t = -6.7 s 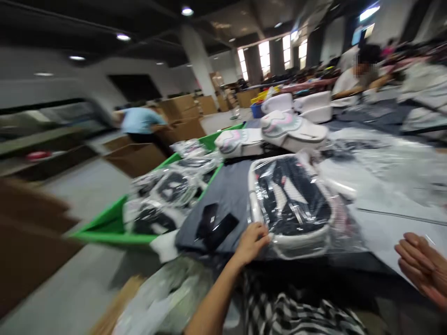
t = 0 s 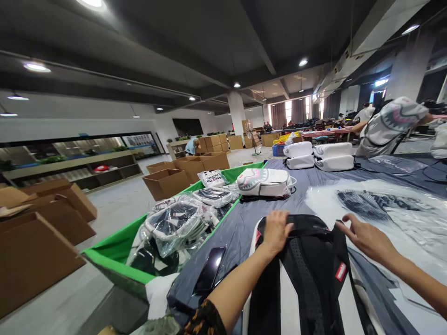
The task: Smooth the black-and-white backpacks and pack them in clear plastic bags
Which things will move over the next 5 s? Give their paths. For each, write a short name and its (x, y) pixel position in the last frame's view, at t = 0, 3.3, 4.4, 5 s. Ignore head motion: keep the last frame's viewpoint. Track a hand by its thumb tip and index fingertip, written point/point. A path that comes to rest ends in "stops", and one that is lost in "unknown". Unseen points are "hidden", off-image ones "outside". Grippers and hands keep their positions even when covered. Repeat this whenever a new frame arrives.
black-and-white backpack with shark print: (304, 279) (311, 292) (314, 303) (313, 285)
left hand: (292, 226)/(295, 219) (277, 219)/(269, 210) (281, 234)/(281, 237) (306, 250)/(294, 232)
right hand: (330, 227)/(336, 230) (345, 255)/(340, 244) (297, 236)/(301, 232) (313, 227)/(306, 219)

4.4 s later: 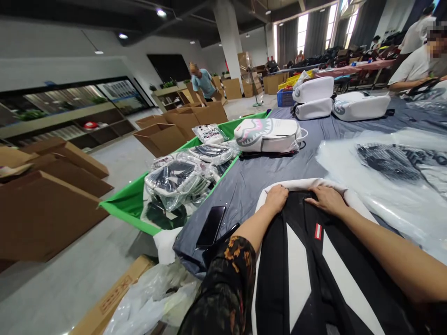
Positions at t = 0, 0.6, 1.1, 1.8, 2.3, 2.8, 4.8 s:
black-and-white backpack with shark print: (318, 261) (320, 253) (302, 228) (303, 223) (315, 246) (307, 251) (319, 232)
left hand: (286, 196)/(286, 199) (316, 215)/(302, 195) (309, 214)/(305, 196) (294, 207)/(296, 192) (320, 243)/(311, 239) (310, 245)/(316, 230) (321, 248)/(317, 217)
right hand: (305, 199)/(309, 194) (325, 189)/(317, 181) (282, 184)/(283, 178) (274, 198)/(268, 190) (297, 220)/(291, 210) (305, 282)/(303, 278) unknown

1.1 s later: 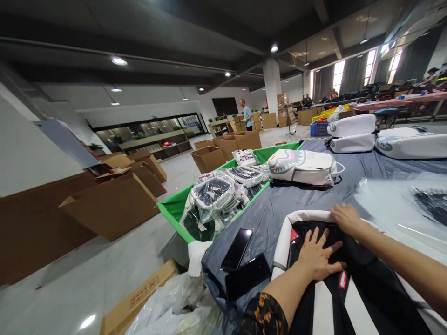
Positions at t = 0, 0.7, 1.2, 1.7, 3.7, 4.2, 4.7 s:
black-and-white backpack with shark print: (339, 279) (339, 273) (356, 307) (345, 310) (360, 291) hidden hidden
left hand: (346, 264)/(341, 241) (326, 250)/(330, 233) (363, 310)/(349, 300) (348, 309)/(356, 290) (365, 319)/(357, 272) (417, 318)/(401, 296) outside
right hand: (313, 220)/(314, 213) (304, 233)/(298, 223) (331, 269)/(323, 253) outside unknown

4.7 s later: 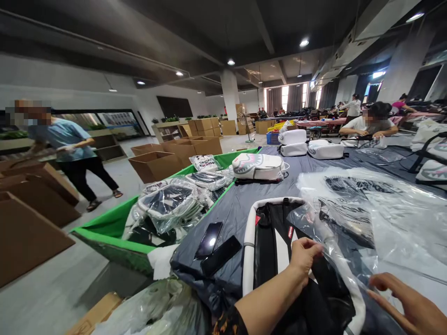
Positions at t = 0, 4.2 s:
black-and-white backpack with shark print: (293, 265) (292, 230)
clear plastic bag: (335, 244) (295, 238)
left hand: (328, 243)/(318, 247) (256, 280)/(253, 281)

